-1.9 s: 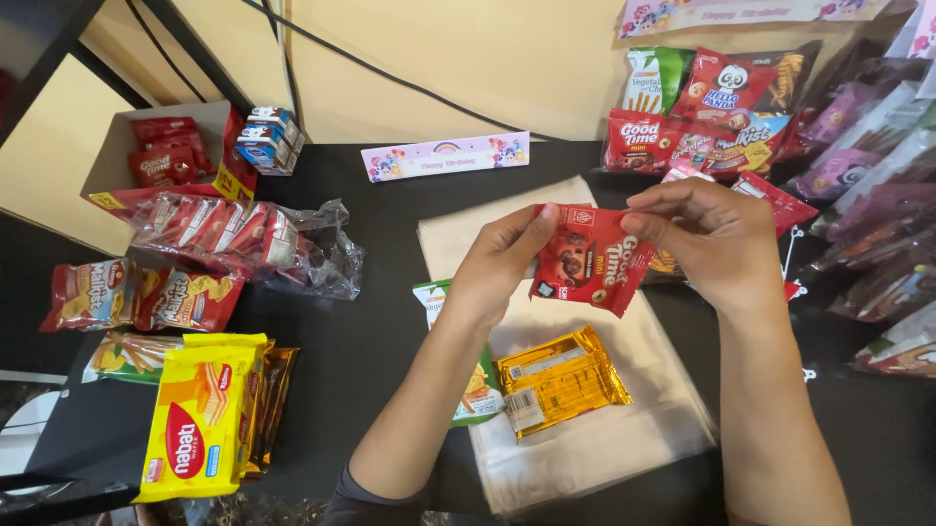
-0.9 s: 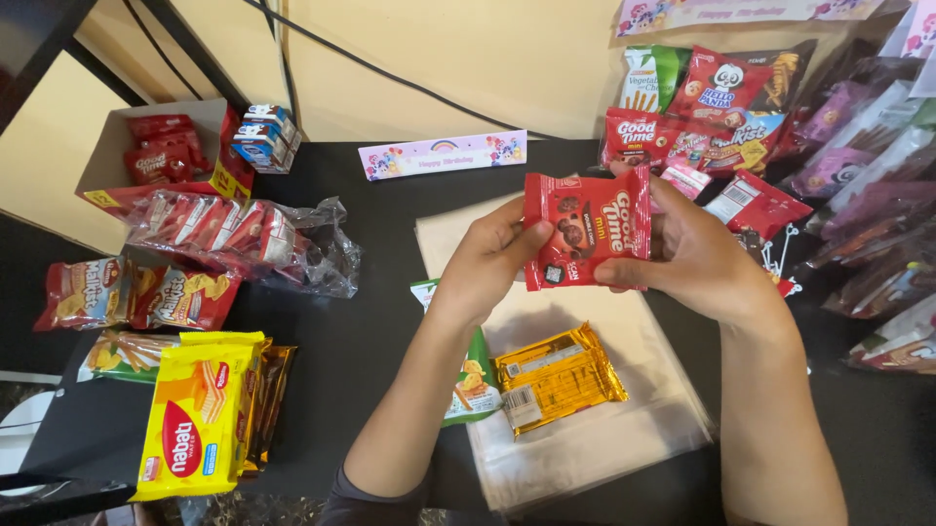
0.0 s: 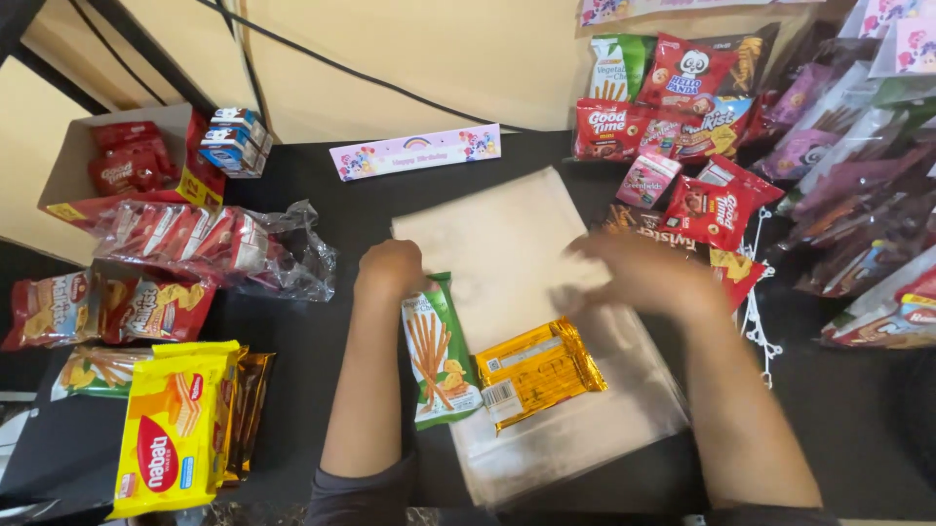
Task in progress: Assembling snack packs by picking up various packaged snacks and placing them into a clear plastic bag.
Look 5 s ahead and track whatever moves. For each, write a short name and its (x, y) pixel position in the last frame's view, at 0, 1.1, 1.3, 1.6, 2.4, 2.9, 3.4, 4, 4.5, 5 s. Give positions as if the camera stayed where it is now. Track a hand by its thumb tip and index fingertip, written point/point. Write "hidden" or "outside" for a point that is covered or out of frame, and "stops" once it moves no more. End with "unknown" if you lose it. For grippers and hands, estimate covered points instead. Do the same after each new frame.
gold and orange Nabati wafer packet: (537, 371) (511, 374) (675, 270) (766, 238) (754, 245) stops
green and white vegetable stick packet: (437, 352) (430, 200) (427, 204) (446, 212) (451, 222) (517, 263) (569, 305) (690, 338) (727, 325) (806, 266)
left hand: (429, 288)/(415, 275) (365, 181)/(364, 162) (357, 188)/(354, 174) (371, 165)/(373, 171) (371, 171)/(372, 167) (461, 196)/(458, 195) (508, 213)/(506, 231) (404, 194)/(437, 182) (395, 178)/(427, 175) (372, 201)/(402, 194)
right hand: (589, 297)/(575, 253) (535, 392)/(526, 361) (659, 273)/(675, 211) (774, 204)/(821, 149) (778, 173)/(804, 140) (659, 293)/(631, 204) (634, 368)/(594, 273) (766, 405)/(728, 289) (776, 381)/(762, 272) (836, 316)/(847, 265)

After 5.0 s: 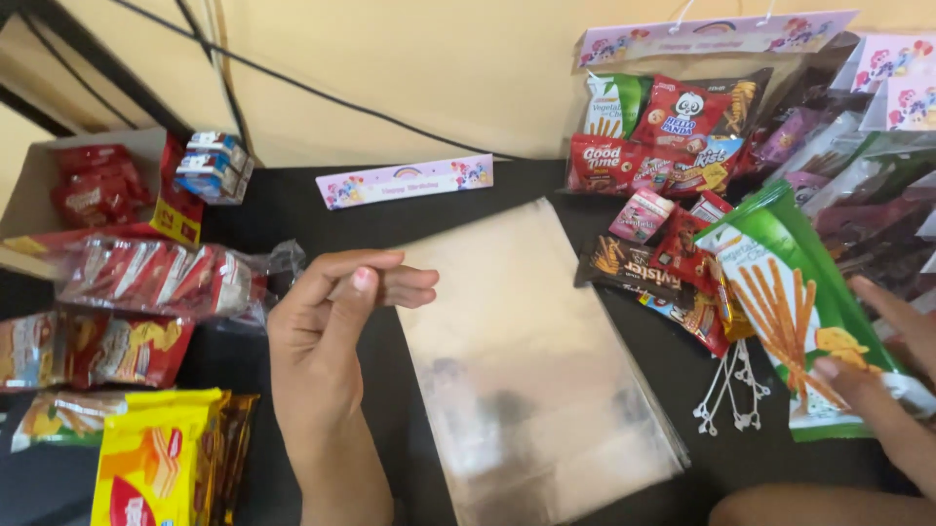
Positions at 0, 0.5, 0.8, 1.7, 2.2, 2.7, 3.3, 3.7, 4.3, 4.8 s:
green and white vegetable stick packet: (794, 310) (919, 358) (758, 458) (748, 457) (761, 446) (768, 469) outside outside outside outside
clear plastic bag: (528, 365) (528, 365) (528, 365) (536, 378) (528, 370) (539, 390) (538, 400) (546, 404) (537, 412) (546, 413)
left hand: (368, 276)/(399, 264) (550, 484)/(554, 448) (551, 511)/(550, 453) (522, 485)/(528, 468) (539, 520)/(584, 513) outside/(582, 525) outside/(594, 505) outside/(613, 511) outside/(621, 502) outside/(632, 517)
right hand: (823, 361)/(833, 308) (928, 450)/(934, 375) (799, 472)/(785, 431) (790, 483)/(787, 447) (809, 485)/(812, 454) (821, 515)/(823, 477) outside outside outside outside/(633, 525)

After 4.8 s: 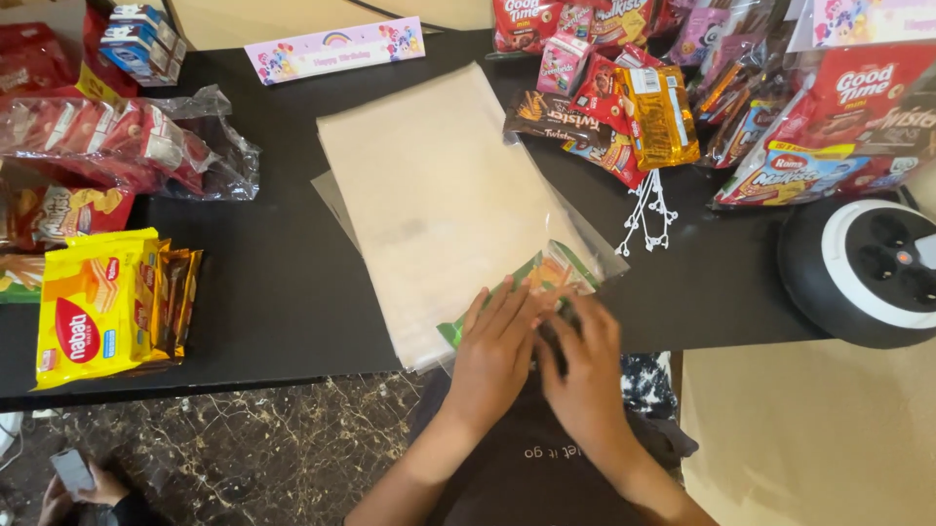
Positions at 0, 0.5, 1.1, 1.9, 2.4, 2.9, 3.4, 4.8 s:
green and white vegetable stick packet: (524, 295) (477, 264) (405, 236) (363, 198) stops
small pink milk carton: (563, 66) (563, 66) (563, 66) (563, 66) (563, 66) (563, 66) (563, 66) (620, 235)
left hand: (529, 324)/(542, 297) (545, 320)/(550, 292) (534, 327)/(544, 301) (499, 327)/(517, 307) (500, 325)/(519, 308) (502, 332)/(512, 302) (485, 341)/(513, 310) (459, 346)/(508, 309)
right hand: (541, 338)/(545, 309) (491, 317)/(492, 263) (417, 300)/(408, 237) (393, 251)/(375, 212) (390, 255)/(381, 199) (537, 391)/(513, 375) (552, 197)/(546, 174) (637, 233)/(641, 211)

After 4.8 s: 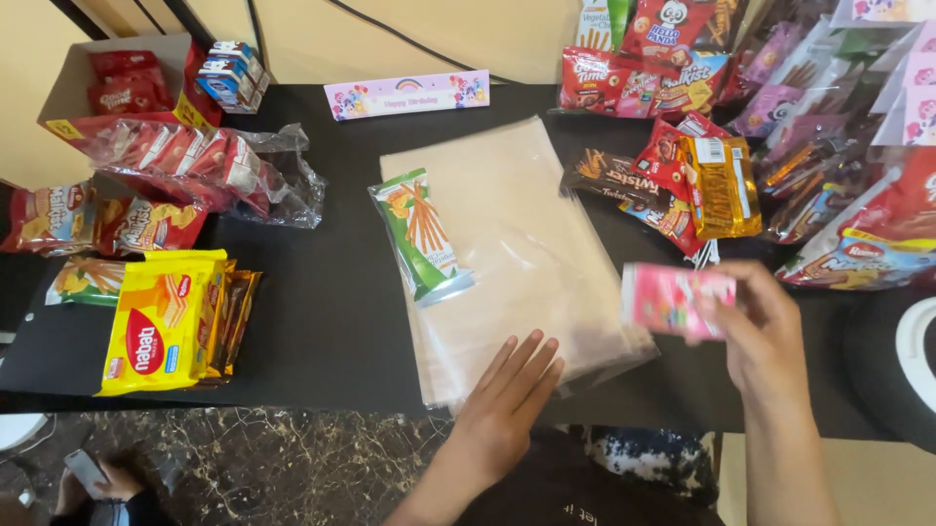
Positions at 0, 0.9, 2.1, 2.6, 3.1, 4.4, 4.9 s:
gold and orange Nabati wafer packet: (722, 186) (722, 186) (722, 186) (722, 186) (722, 186) (728, 265) (644, 388)
small pink milk carton: (677, 301) (556, 342) (585, 331) (740, 383) (741, 303) hidden (749, 319)
left hand: (505, 397)/(561, 367) (568, 400)/(591, 363) (554, 406)/(595, 373) (551, 404)/(594, 374) (554, 405)/(593, 376) (547, 408)/(596, 375) (551, 405)/(598, 371)
right hand: (699, 304)/(704, 281) (591, 374)/(590, 343) (610, 350)/(608, 318) (780, 372)/(758, 359) (783, 312)/(780, 292) (815, 297)/(802, 274) (707, 393)/(687, 377)

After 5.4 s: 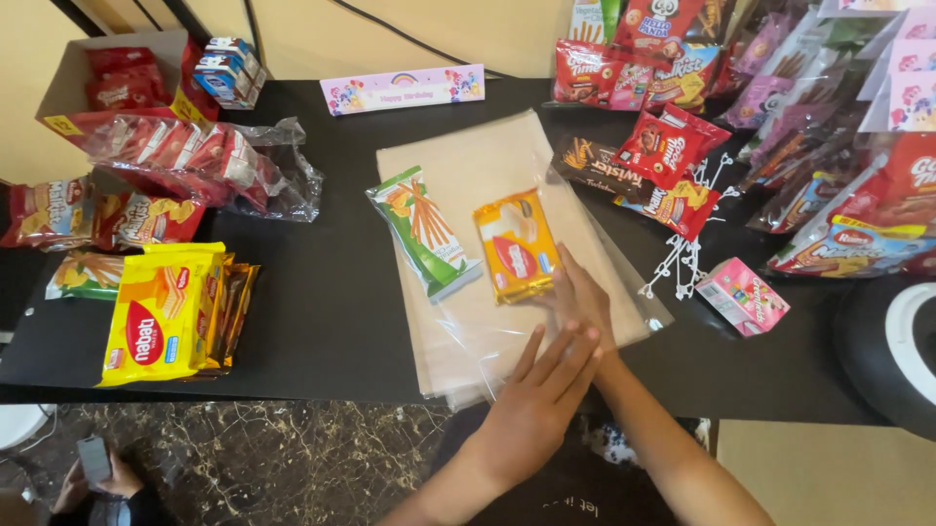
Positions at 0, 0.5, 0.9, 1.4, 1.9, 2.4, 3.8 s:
gold and orange Nabati wafer packet: (516, 245) (475, 207) (464, 199) stops
dark brown Twister wafer packet: (603, 169) (603, 169) (603, 169) (603, 169) (603, 169) (603, 169) (658, 366)
right hand: (559, 268)/(557, 245) (508, 208)/(508, 199) (505, 212)/(499, 192) (467, 227)/(487, 198) (563, 354)/(537, 305) (646, 226)/(634, 205) (666, 411)/(673, 359)

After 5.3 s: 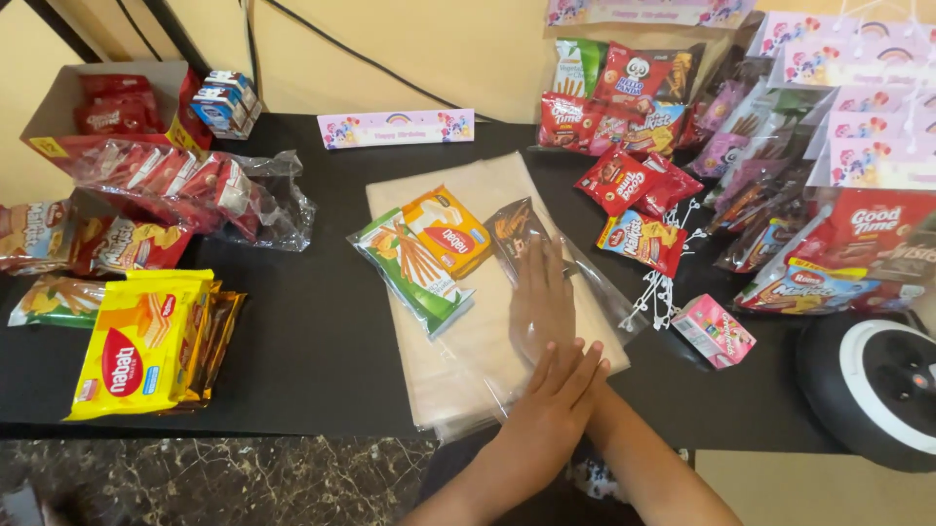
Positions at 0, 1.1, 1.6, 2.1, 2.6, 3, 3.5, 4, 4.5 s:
gold and orange Nabati wafer packet: (448, 231) (441, 252) (448, 259) (448, 279) (454, 292) (468, 291) stops
green and white vegetable stick packet: (411, 270) (404, 297) (413, 308) (419, 329) (428, 341) (452, 341) stops
dark brown Twister wafer packet: (522, 240) (515, 244) (522, 247) (491, 247) (496, 254) (496, 259) (510, 262) (501, 261) (500, 261)
clear plastic bag: (499, 294) (498, 312) (505, 319) (512, 340) (518, 351) (527, 370) (534, 368) stops
left hand: (581, 403)/(606, 365) (596, 405)/(631, 346) (608, 392)/(615, 372) (626, 410)/(635, 397) (636, 423)/(645, 417) (542, 290)/(539, 256) (473, 213)/(471, 211) (469, 211)/(473, 215) (478, 219)/(471, 217)
right hand: (521, 287)/(522, 245) (518, 288)/(508, 266) (525, 289)/(517, 261) (495, 293)/(484, 262) (488, 306)/(483, 285) (508, 310)/(492, 281) (511, 319)/(511, 279) (522, 317)/(512, 283) (521, 317)/(508, 287)

